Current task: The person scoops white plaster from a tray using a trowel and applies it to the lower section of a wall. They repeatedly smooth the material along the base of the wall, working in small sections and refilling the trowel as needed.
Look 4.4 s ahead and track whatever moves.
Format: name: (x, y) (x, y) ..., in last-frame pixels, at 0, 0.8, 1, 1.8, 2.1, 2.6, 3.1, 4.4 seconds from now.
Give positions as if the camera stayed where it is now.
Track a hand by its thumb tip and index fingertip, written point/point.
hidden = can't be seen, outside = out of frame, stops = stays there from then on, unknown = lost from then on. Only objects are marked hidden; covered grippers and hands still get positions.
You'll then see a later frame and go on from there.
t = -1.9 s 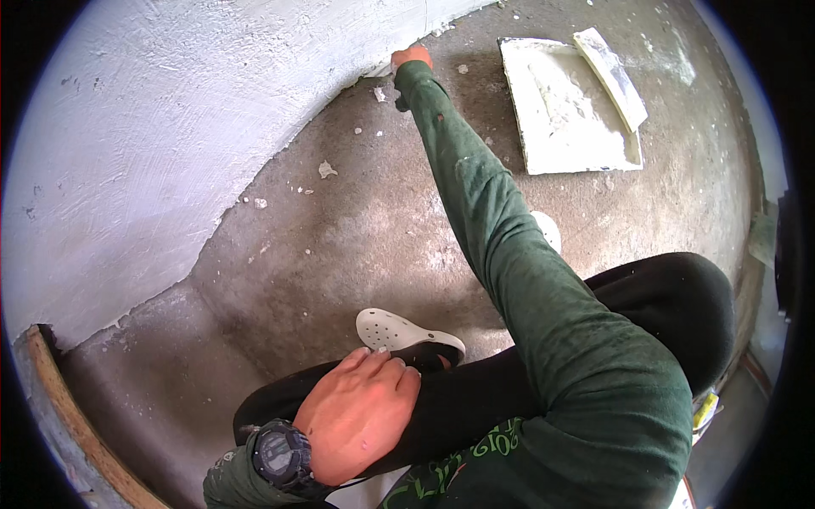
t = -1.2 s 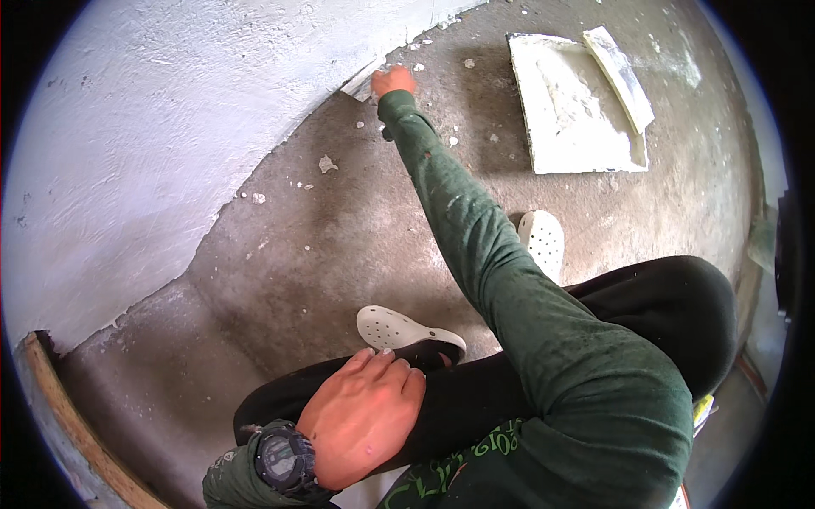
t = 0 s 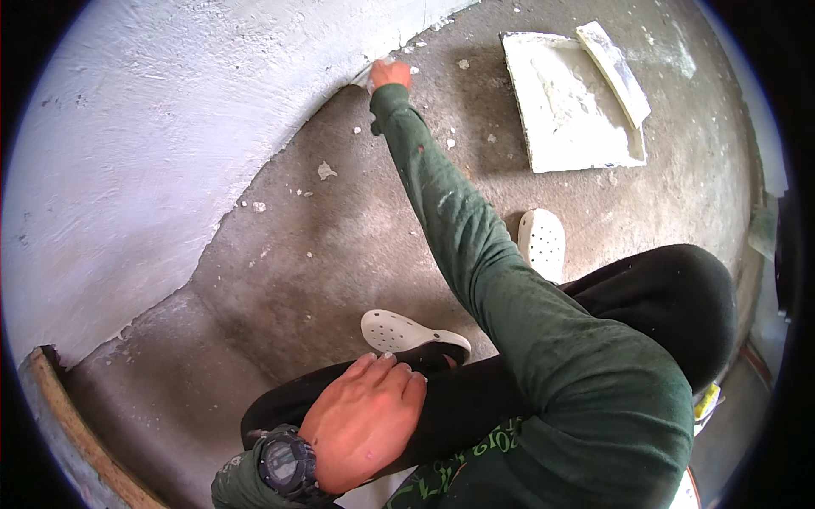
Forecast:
flat metal plaster scraper: (365, 76) (375, 32) (420, 41) (397, 51) (403, 22) (336, 42) (395, 12) (350, 61)
left hand: (405, 408)/(411, 382) (399, 410)/(408, 383) (405, 405)/(421, 370) (409, 406)/(428, 368) (404, 407)/(420, 370) (403, 421)/(415, 388) stops
right hand: (376, 62)/(381, 73) (389, 24)/(395, 35) (437, 33)/(439, 45) (417, 47)/(420, 58) (409, 27)/(413, 35) (327, 69)/(331, 59) (388, 30)/(394, 28) (360, 72)/(369, 63)

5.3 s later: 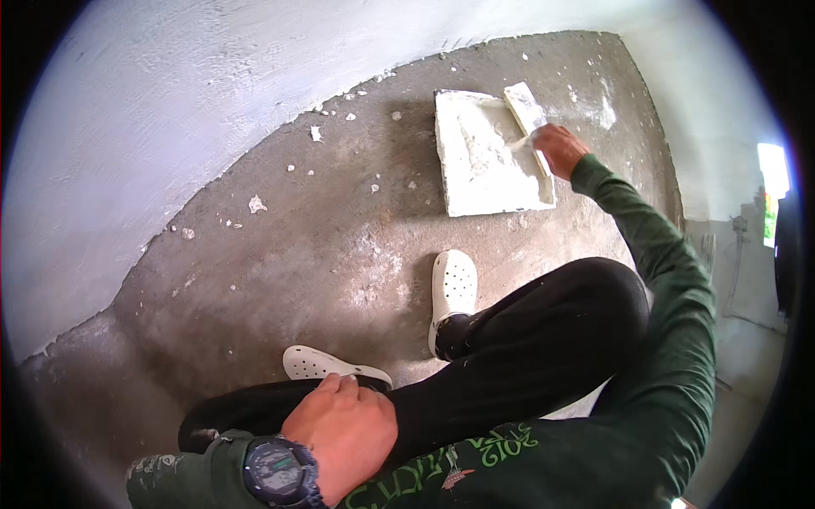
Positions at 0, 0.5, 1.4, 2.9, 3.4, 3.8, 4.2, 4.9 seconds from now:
flat metal plaster scraper: (523, 141) (488, 152) (483, 163) (177, 263) (168, 261) (158, 257) (183, 258) (190, 230)
left hand: (370, 432)/(369, 415) (336, 421)/(344, 383) (338, 420)/(351, 383) (279, 443)/(265, 407) (299, 448)/(290, 420) (294, 458)/(288, 421) (297, 446)/(294, 413) (302, 453)/(299, 416)
right hand: (538, 149)/(532, 148) (497, 149)/(501, 135) (488, 156)/(487, 147) (180, 265)/(181, 267) (173, 260)/(172, 261) (161, 244)/(161, 245) (187, 256)/(186, 255) (191, 230)/(194, 229)

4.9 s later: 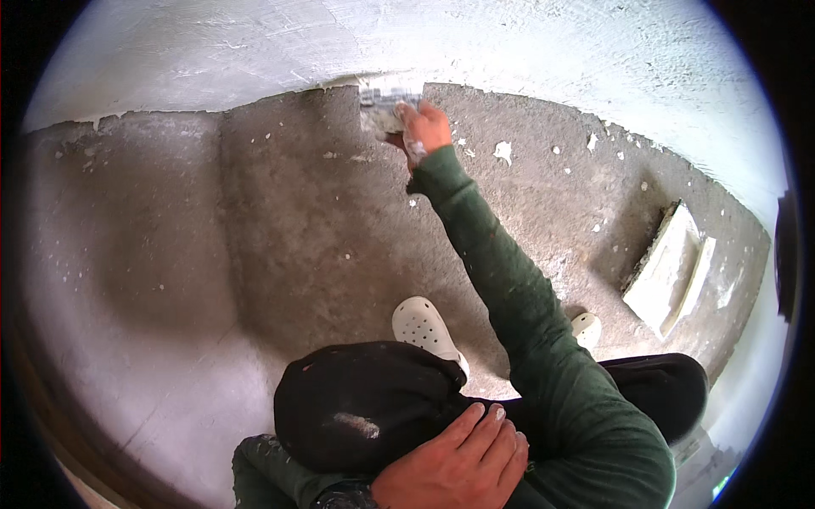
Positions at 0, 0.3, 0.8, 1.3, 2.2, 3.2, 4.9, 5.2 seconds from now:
flat metal plaster scraper: (387, 108) (417, 104) (393, 108) (377, 93) (313, 105) (265, 118) (240, 142) (276, 114)
left hand: (504, 481)/(512, 441) (507, 482)/(517, 440) (507, 482)/(519, 439) (499, 483)/(513, 441) (490, 477)/(503, 441) (439, 481)/(458, 446) (446, 476)/(451, 444) (461, 485)/(480, 441)
right hand: (391, 110)/(391, 110) (426, 102)/(417, 107) (417, 106)/(412, 106) (377, 98)/(378, 98) (312, 119)/(320, 117) (273, 126)/(278, 119) (252, 144)/(248, 149) (285, 118)/(279, 124)

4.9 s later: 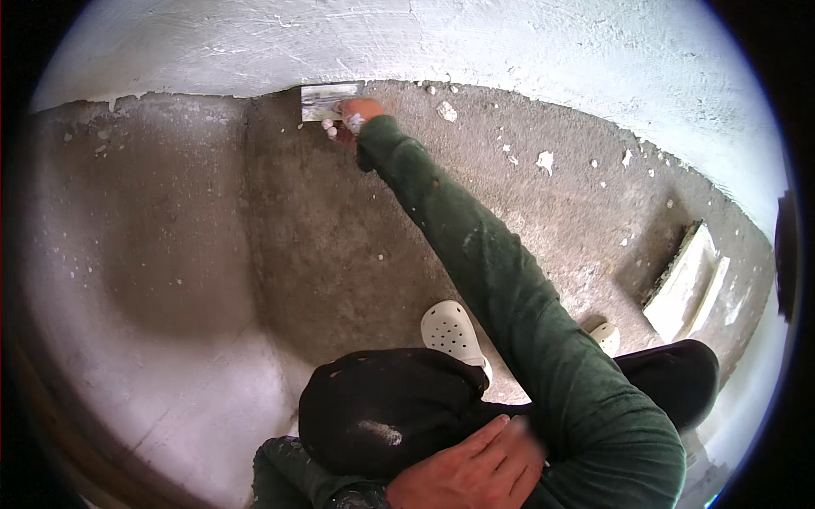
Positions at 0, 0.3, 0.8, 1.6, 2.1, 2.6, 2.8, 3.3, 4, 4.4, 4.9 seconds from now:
flat metal plaster scraper: (326, 102) (375, 79) (485, 81) (631, 111) (720, 231) (712, 277) (725, 309) (730, 300) (724, 339) (710, 351) (709, 345)
white plaster tray: (684, 284) (684, 284) (684, 284) (684, 284) (684, 284) (684, 284) (684, 284) (684, 284) (684, 284) (725, 335) (717, 325)
left hand: (519, 485)/(528, 454) (532, 495)/(557, 454) (561, 490)/(581, 449) (585, 473)/(606, 444) (592, 468)/(622, 440) (596, 447)/(627, 426) (605, 445)/(633, 426) (601, 454)/(613, 438) (647, 314)/(641, 309) (680, 284)/(676, 285) (689, 270)/(683, 274)
right hand: (340, 106)/(334, 110) (384, 84)/(377, 90) (502, 96)/(492, 97) (648, 136)/(638, 123) (732, 234)/(733, 207) (712, 301)/(712, 292) (723, 323)/(726, 316) (740, 309)/(739, 308) (719, 361)/(724, 351) (706, 371)/(709, 365) (708, 356)/(706, 355)

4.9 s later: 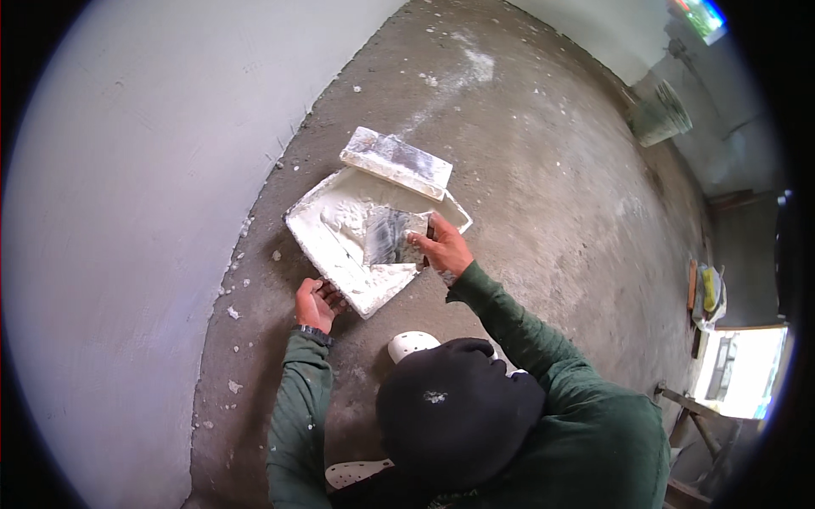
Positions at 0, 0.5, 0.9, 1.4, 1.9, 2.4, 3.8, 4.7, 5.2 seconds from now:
flat metal plaster scraper: (396, 237) (410, 232) (413, 176) (351, 184) (352, 208) (342, 212) (286, 257) (205, 424) (199, 431)
left hand: (317, 282)/(329, 281) (313, 279)/(330, 279) (311, 277)/(325, 280) (315, 281)/(325, 291) (416, 394)/(413, 389) (452, 409)/(449, 407) (352, 340)/(337, 328) (218, 435)/(216, 434) (205, 442)/(207, 448)
right hand: (410, 235)/(416, 229) (423, 231)/(425, 220) (425, 170)/(424, 170) (359, 168)/(358, 155) (341, 198)/(337, 185) (336, 206)/(339, 192) (303, 247)/(295, 247) (334, 301)/(315, 298) (398, 163)/(378, 163)

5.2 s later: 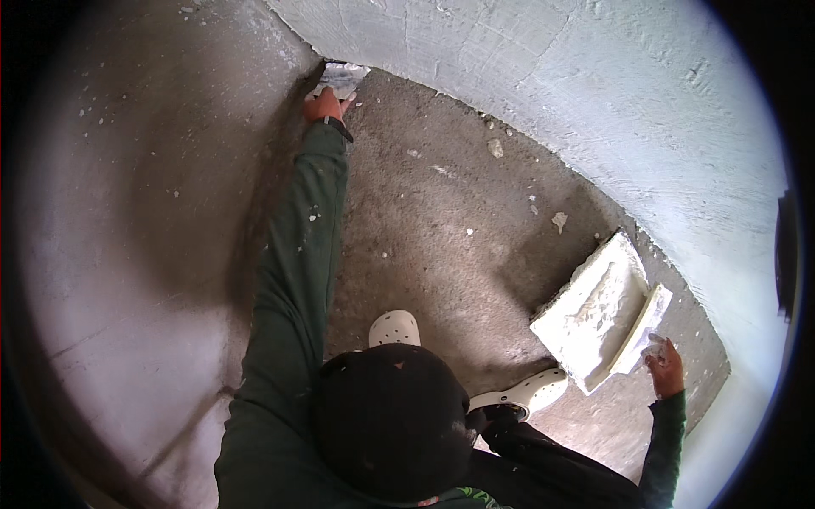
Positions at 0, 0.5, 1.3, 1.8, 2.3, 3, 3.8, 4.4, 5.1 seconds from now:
flat metal plaster scraper: (341, 79) (337, 72) (353, 78) (331, 68) (336, 73) (459, 119) (576, 332) (557, 340) (571, 297)
left hand: (329, 87)/(316, 87) (327, 73)/(324, 71) (341, 80)/(341, 80) (320, 67)/(320, 65) (315, 69)/(312, 68) (434, 112)/(438, 104) (572, 325)/(575, 324) (552, 330)/(557, 331) (578, 288)/(584, 275)
right hand: (651, 357)/(652, 337) (645, 353)/(646, 333) (636, 361)/(636, 345) (638, 357)/(635, 342) (636, 358)/(633, 346) (643, 348)/(648, 333) (609, 383)/(617, 367) (604, 385)/(611, 372) (603, 378)/(610, 365)

